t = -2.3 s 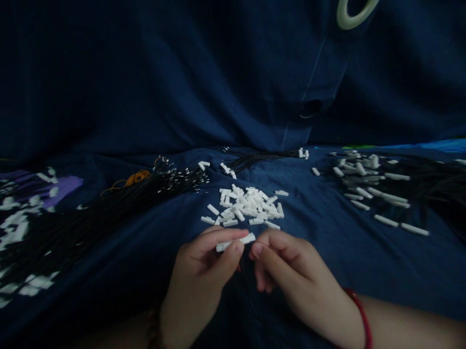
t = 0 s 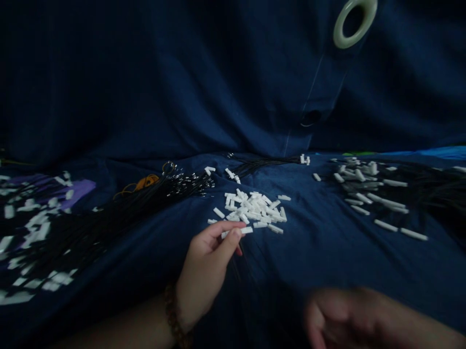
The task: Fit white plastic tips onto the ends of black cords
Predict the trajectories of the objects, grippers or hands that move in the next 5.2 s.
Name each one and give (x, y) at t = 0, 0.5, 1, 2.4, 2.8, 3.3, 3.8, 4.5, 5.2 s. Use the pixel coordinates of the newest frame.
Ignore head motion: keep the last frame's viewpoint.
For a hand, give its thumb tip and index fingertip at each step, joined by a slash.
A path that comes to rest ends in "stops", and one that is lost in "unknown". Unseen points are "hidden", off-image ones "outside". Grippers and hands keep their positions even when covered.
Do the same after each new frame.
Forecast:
white plastic connector tip: (239, 232) (248, 244) (244, 240) (252, 243) (243, 235) (240, 236) (243, 240) (243, 241) (243, 245)
bunch of thin black cords: (239, 276) (254, 305) (248, 320) (251, 283) (247, 278) (246, 282) (250, 286) (251, 286) (253, 288)
left hand: (238, 229)/(244, 224) (250, 242)/(254, 235) (244, 240)/(249, 230) (256, 241)/(263, 225) (249, 234)/(253, 226) (241, 235)/(245, 227) (243, 240)/(245, 231) (244, 240)/(248, 233) (245, 245)/(250, 236)

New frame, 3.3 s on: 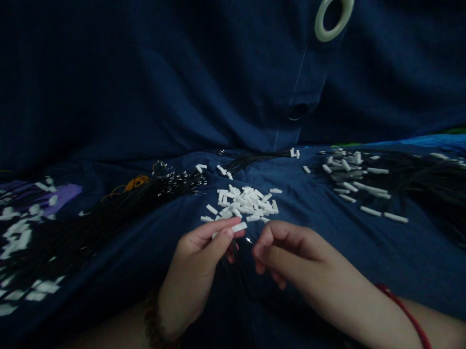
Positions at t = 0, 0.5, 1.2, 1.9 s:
left hand: (233, 229)/(237, 221) (234, 234)/(237, 225) (235, 234)/(240, 226) (237, 238)/(241, 229)
right hand: (257, 250)/(260, 264) (260, 239)/(261, 262) (258, 238)/(261, 261) (257, 243)/(260, 262)

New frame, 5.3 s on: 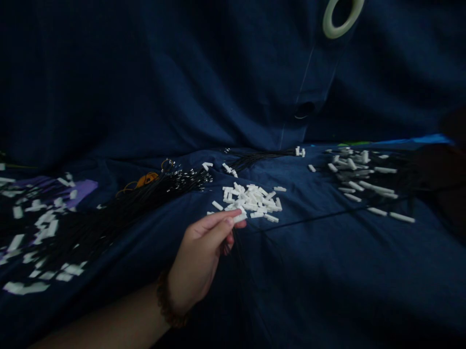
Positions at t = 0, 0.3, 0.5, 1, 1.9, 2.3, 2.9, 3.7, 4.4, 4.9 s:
white plastic connector tip: (237, 219) (236, 227) (237, 229) (241, 237) (241, 238) (242, 239) (245, 243) (234, 216) (242, 227) (245, 231)
bunch of thin black cords: (242, 259) (244, 269) (243, 271) (243, 276) (245, 276) (247, 277) (250, 280) (240, 253) (237, 267) (239, 271)
left hand: (234, 218)/(241, 213) (237, 223)/(242, 217) (237, 226)/(244, 219) (238, 233)/(242, 226) (239, 235)/(243, 226) (243, 236)/(246, 227) (247, 242)/(252, 233) (234, 215)/(240, 207) (241, 225)/(249, 218) (246, 230)/(253, 224)

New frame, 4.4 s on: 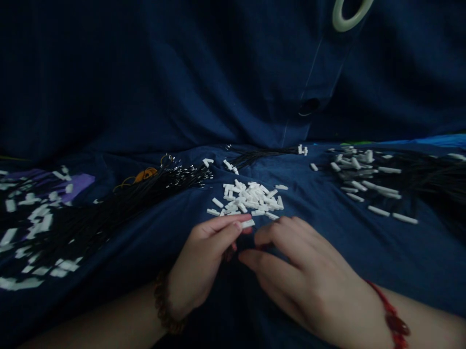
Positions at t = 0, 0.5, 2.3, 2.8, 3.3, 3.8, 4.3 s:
white plastic connector tip: (244, 225) (247, 229) (242, 226) (244, 231) (244, 231) (244, 233) (243, 239)
bunch of thin black cords: (239, 267) (240, 271) (244, 266) (243, 271) (244, 270) (245, 272) (250, 277)
left hand: (243, 223)/(251, 216) (247, 228)/(255, 222) (243, 224)/(251, 220) (242, 228)/(251, 224) (243, 227)/(251, 223) (243, 228)/(249, 223) (248, 237)/(257, 230)
right hand: (259, 265)/(246, 261) (256, 275)/(244, 269) unknown

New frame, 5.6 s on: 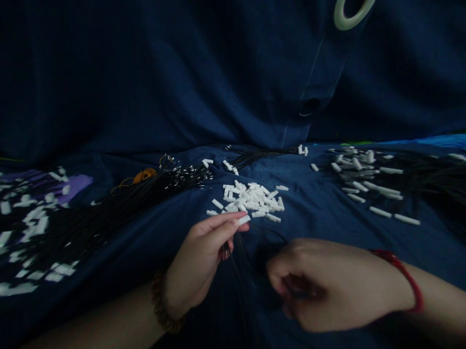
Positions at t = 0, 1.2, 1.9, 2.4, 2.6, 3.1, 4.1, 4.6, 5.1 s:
white plastic connector tip: (240, 221) (240, 225) (239, 229) (240, 229) (239, 229) (240, 229) (242, 229) (242, 235) (247, 230)
bunch of thin black cords: (241, 267) (247, 272) (243, 271) (244, 272) (244, 272) (245, 272) (247, 273) stops
left hand: (240, 220)/(247, 213) (238, 222)/(247, 217) (235, 228)/(243, 220) (236, 229)/(243, 221) (235, 230)/(242, 222) (236, 229)/(243, 222) (240, 227)/(244, 221) (246, 233)/(250, 227) (243, 228)/(250, 222)
right hand: (298, 308)/(288, 304) (418, 168)/(336, 214) (265, 251)/(270, 267) (264, 251)/(272, 269) (265, 253)/(274, 264) (261, 256)/(273, 269) (257, 255)/(270, 270) (257, 247)/(263, 263) (261, 243)/(264, 255)

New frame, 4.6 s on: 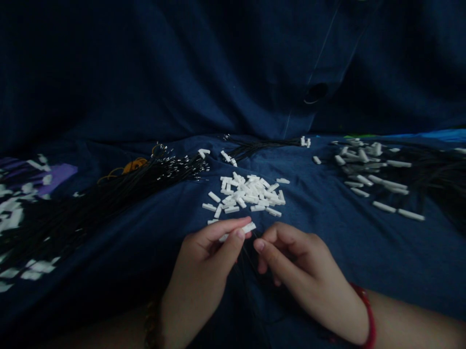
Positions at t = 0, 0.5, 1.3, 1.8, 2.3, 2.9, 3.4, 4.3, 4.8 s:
white plastic connector tip: (240, 231) (245, 225) (243, 222) (239, 219) (239, 218) (248, 232) (246, 229) (249, 233) (249, 234)
bunch of thin black cords: (247, 273) (247, 270) (237, 271) (241, 272) (244, 271) (248, 272) (246, 272) (254, 272) (254, 276)
left hand: (244, 229)/(249, 223) (242, 224)/(249, 216) (244, 221)/(250, 213) (240, 218)/(247, 213) (238, 217)/(246, 211) (245, 231)/(250, 224) (245, 228)/(252, 223) (249, 234)/(252, 226) (250, 238)/(256, 226)
right hand: (256, 244)/(262, 262) (260, 240)/(264, 252) (253, 278)/(238, 269) (347, 293)/(319, 284) (359, 233)/(325, 261) (267, 243)/(264, 252) (269, 243)/(266, 246) (263, 243)/(266, 251) (260, 245)/(262, 249)

